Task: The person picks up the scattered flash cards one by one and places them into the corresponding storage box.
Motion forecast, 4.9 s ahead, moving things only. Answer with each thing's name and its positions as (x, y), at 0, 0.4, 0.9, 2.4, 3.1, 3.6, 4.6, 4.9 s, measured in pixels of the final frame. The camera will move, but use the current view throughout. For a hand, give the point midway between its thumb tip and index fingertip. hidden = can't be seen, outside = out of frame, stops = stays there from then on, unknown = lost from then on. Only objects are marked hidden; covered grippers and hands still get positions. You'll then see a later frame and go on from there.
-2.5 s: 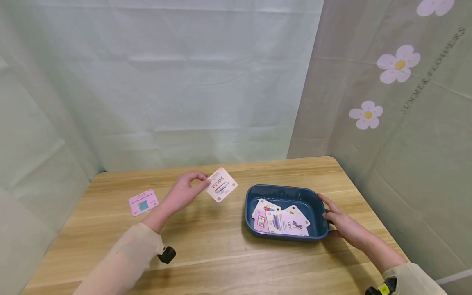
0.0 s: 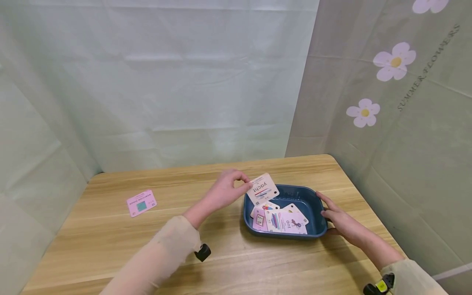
cream yacht flash card: (263, 190) (270, 194) (277, 199) (279, 208) (279, 207) (276, 212) stops
left hand: (243, 186) (251, 190) (260, 196) (266, 202) (265, 199) (264, 194) (260, 187) (253, 187)

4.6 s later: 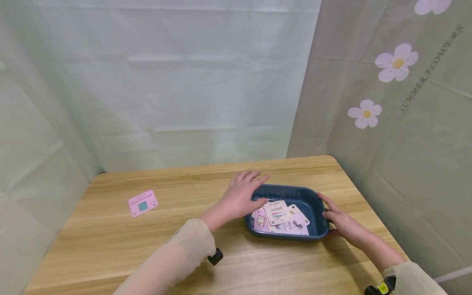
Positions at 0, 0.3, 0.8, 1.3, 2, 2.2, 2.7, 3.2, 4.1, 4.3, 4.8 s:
left hand: (261, 188) (254, 188) (240, 187) (227, 189) (215, 192) (211, 192) (195, 193) (184, 194) (155, 196) (149, 198) (137, 202)

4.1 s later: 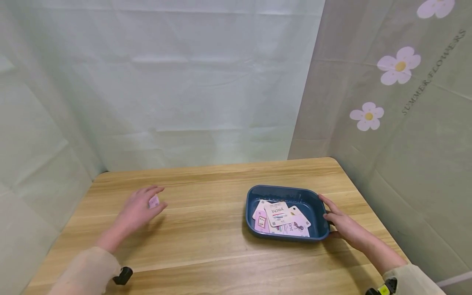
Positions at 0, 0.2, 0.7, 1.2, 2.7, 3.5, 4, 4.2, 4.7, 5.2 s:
pink exercise book flash card: (153, 202) (153, 202) (153, 202) (153, 202) (146, 202) (145, 201) (143, 201) stops
left hand: (157, 196) (151, 197) (139, 201) (129, 203) (128, 205) (126, 207) (124, 204) (124, 204) (119, 201) (116, 199)

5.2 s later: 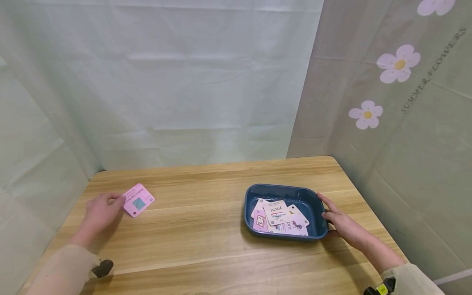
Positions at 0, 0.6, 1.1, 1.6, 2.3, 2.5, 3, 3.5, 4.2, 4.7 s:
pink exercise book flash card: (137, 200) (138, 194) (141, 192) (147, 188) (158, 186) (162, 185) (172, 184) (181, 184) (195, 184) (209, 183)
left hand: (112, 198) (112, 192) (115, 189) (122, 187) (133, 184) (138, 183) (148, 183) (158, 182) (174, 182) (187, 181)

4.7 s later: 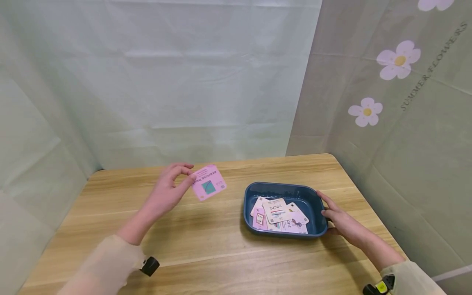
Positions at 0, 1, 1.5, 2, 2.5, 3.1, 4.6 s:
pink exercise book flash card: (208, 182) (238, 183) (251, 186) (264, 190) (279, 195) (290, 204) (294, 221)
left hand: (186, 180) (217, 179) (231, 180) (246, 182) (260, 187) (274, 195) (281, 212)

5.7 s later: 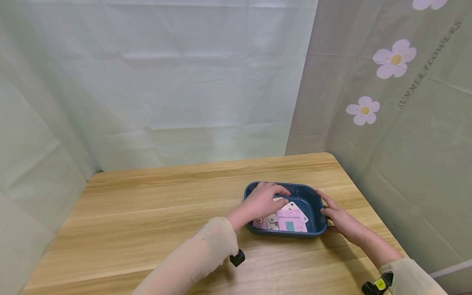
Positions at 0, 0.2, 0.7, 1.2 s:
left hand: (281, 198) (283, 196) (274, 191) (251, 185)

